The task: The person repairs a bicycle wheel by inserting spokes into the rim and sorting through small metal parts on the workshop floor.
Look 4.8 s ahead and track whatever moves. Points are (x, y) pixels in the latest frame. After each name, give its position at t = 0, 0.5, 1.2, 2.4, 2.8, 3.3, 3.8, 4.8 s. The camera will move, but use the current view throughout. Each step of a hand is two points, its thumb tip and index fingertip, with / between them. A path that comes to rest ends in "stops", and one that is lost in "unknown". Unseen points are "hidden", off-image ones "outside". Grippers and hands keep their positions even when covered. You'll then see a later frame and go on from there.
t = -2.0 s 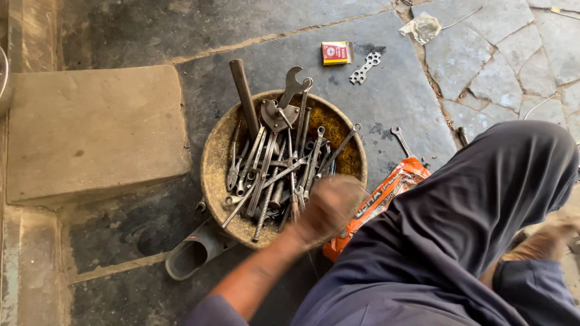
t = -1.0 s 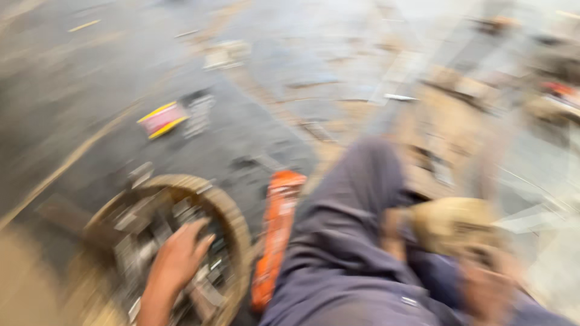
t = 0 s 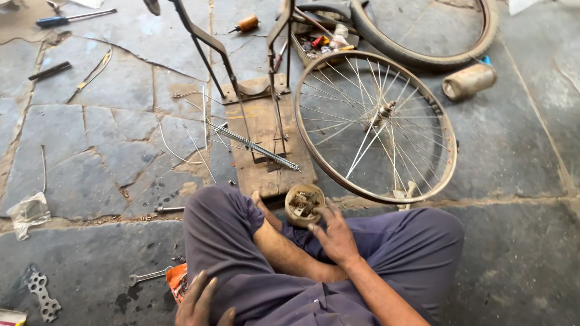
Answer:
beige plastic jar of small parts: (304, 205) (307, 206) (302, 229) (308, 223) (305, 200) (307, 198) stops
handful of small metal parts: hidden hidden hidden (342, 213) (347, 201) (335, 213) (334, 216) (336, 218)
left hand: (232, 306)/(212, 281) (265, 287)/(252, 260) (281, 260)/(264, 204) (292, 200)/(291, 200) (303, 207)/(289, 192) (327, 216)/(327, 210) (296, 193)/(297, 192) (297, 203)/(300, 199)
right hand: (312, 226)/(318, 208) (310, 220)/(325, 189) (335, 239)/(335, 195) (362, 191)/(339, 188) (370, 185)/(348, 177) (357, 190)/(322, 186) (360, 189)/(322, 188) (362, 193)/(326, 189)

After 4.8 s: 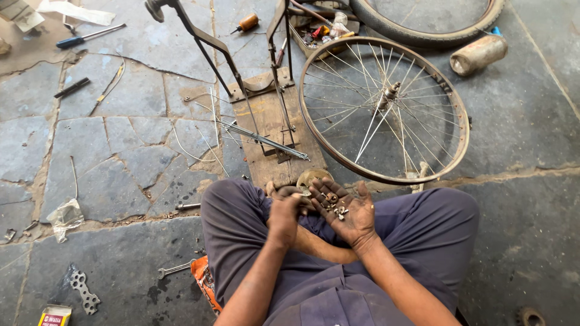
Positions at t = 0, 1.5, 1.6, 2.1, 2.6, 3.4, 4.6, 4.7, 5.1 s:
spoked bicycle wheel without tire: (384, 110) (384, 110) (384, 110) (384, 110) (384, 110) (374, 140) (326, 180) (329, 181) (338, 179)
left hand: (299, 195)/(301, 191) (300, 196)/(299, 183) (298, 192)/(312, 186) (310, 177)/(328, 180) (379, 180)/(380, 162) (365, 211)/(355, 198) (357, 250)/(338, 258) (355, 248)/(343, 255) (370, 235)/(373, 239)
right hand: (361, 179)/(324, 179) (318, 204)/(314, 193) (319, 203)/(318, 196) (349, 184)/(347, 174) (383, 189)/(373, 190) (424, 196)/(415, 203) (408, 262)/(398, 276) (409, 264)/(394, 274) (435, 260)/(417, 266)

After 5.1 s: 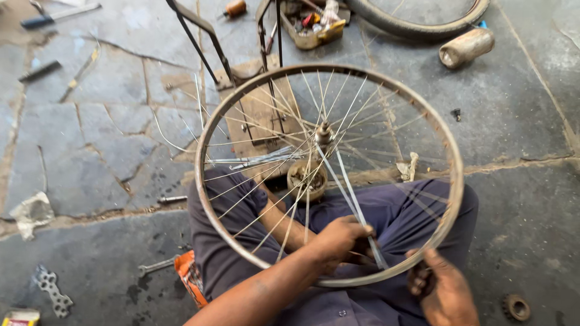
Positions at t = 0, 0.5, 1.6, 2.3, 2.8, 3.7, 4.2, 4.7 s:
spoked bicycle wheel without tire: (328, 174) (328, 167) (318, 158) (321, 161) (371, 175) (383, 193) stops
small spoke nipple: hidden hidden (440, 293) hidden hidden hidden hidden (437, 273)
left hand: (368, 228)/(371, 232) (377, 242)/(387, 222) (392, 242)/(403, 226) (414, 256)/(421, 239) (411, 254)/(425, 246) (410, 269)/(421, 261) (417, 274)/(427, 267) (414, 270)/(413, 261)
right hand: (431, 250)/(413, 256) (482, 304)/(477, 293) (444, 294)/(438, 287) (439, 275)/(435, 269) (429, 265)/(421, 256) (428, 267)/(422, 271) (427, 273)/(417, 267) (441, 280)/(443, 276)

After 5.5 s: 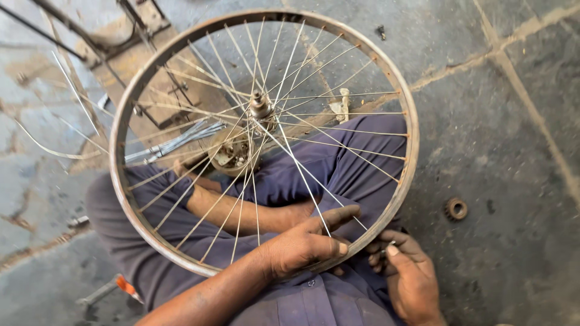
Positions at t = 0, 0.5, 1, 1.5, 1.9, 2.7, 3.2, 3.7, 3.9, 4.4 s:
spoked bicycle wheel without tire: (264, 142) (240, 134) (254, 141) (243, 143) (233, 141) stops
left hand: (340, 251)/(357, 216) (342, 257)/(351, 204) (350, 262)/(354, 203) (349, 258)/(353, 201) (348, 254)/(351, 198) (351, 251)/(353, 196) (346, 255)/(349, 198) stops
right hand: (393, 249)/(382, 235) (399, 243)/(397, 233) (410, 241)/(412, 233) (398, 239)/(402, 232) (393, 230)/(398, 228) (389, 230)/(392, 226) (386, 230)/(389, 229) stops

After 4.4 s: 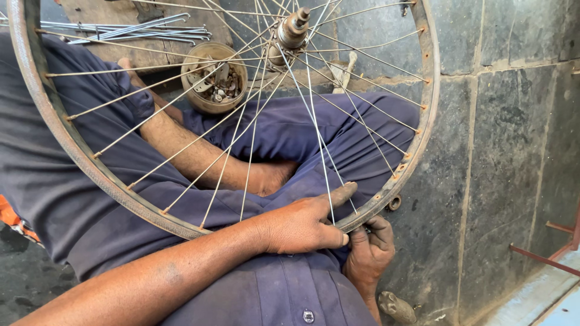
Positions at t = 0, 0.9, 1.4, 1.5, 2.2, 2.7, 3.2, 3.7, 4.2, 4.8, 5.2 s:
spoked bicycle wheel without tire: (225, 64) (228, 63) (229, 60) (229, 60) (228, 59) (232, 61) (230, 61) (228, 61) (230, 58) (239, 60) (248, 67)
left hand: (337, 241)/(347, 184) (338, 240)/(349, 184) (340, 238)/(353, 189) (337, 239)/(351, 193) (335, 237)/(349, 194) (335, 237)/(349, 195) (338, 234)/(351, 195) (334, 223)/(348, 196) (331, 220)/(348, 196) (319, 201)/(338, 196) (317, 200)/(334, 194)
right hand: (358, 224)/(364, 218) (357, 223)/(361, 220) (356, 222)/(360, 218) (355, 220)/(359, 217) (352, 221)/(354, 218) (352, 220)/(357, 219) (352, 223)/(356, 219) (351, 223)/(354, 221) (378, 233)/(377, 227) (370, 232)/(366, 214) (377, 228)/(374, 220)

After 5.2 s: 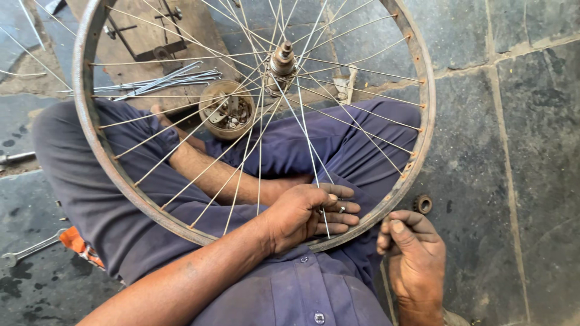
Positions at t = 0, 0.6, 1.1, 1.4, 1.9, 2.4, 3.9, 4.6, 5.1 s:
spoked bicycle wheel without tire: (254, 91) (257, 93) (254, 93) (246, 101) (249, 100) (253, 101) (247, 99) (259, 98) (283, 99)
small spoke nipple: (388, 220) (394, 219) (399, 219) (374, 231) hidden hidden hidden hidden hidden
left hand: (332, 201)/(351, 193) (332, 195)/(357, 195) (331, 189)/(339, 188) (340, 189)/(351, 178) (351, 181)/(359, 191) (354, 179)/(363, 193) (352, 177)/(361, 193) (357, 186)/(359, 197) (361, 192)/(366, 205)
right hand: (397, 222)/(394, 215) (348, 219)/(344, 202) (405, 223)/(404, 218) (380, 233)/(383, 225) (379, 223)/(382, 220) (381, 220)/(383, 219) (380, 218)/(382, 216) (373, 224)/(381, 216) (376, 225)/(382, 222)

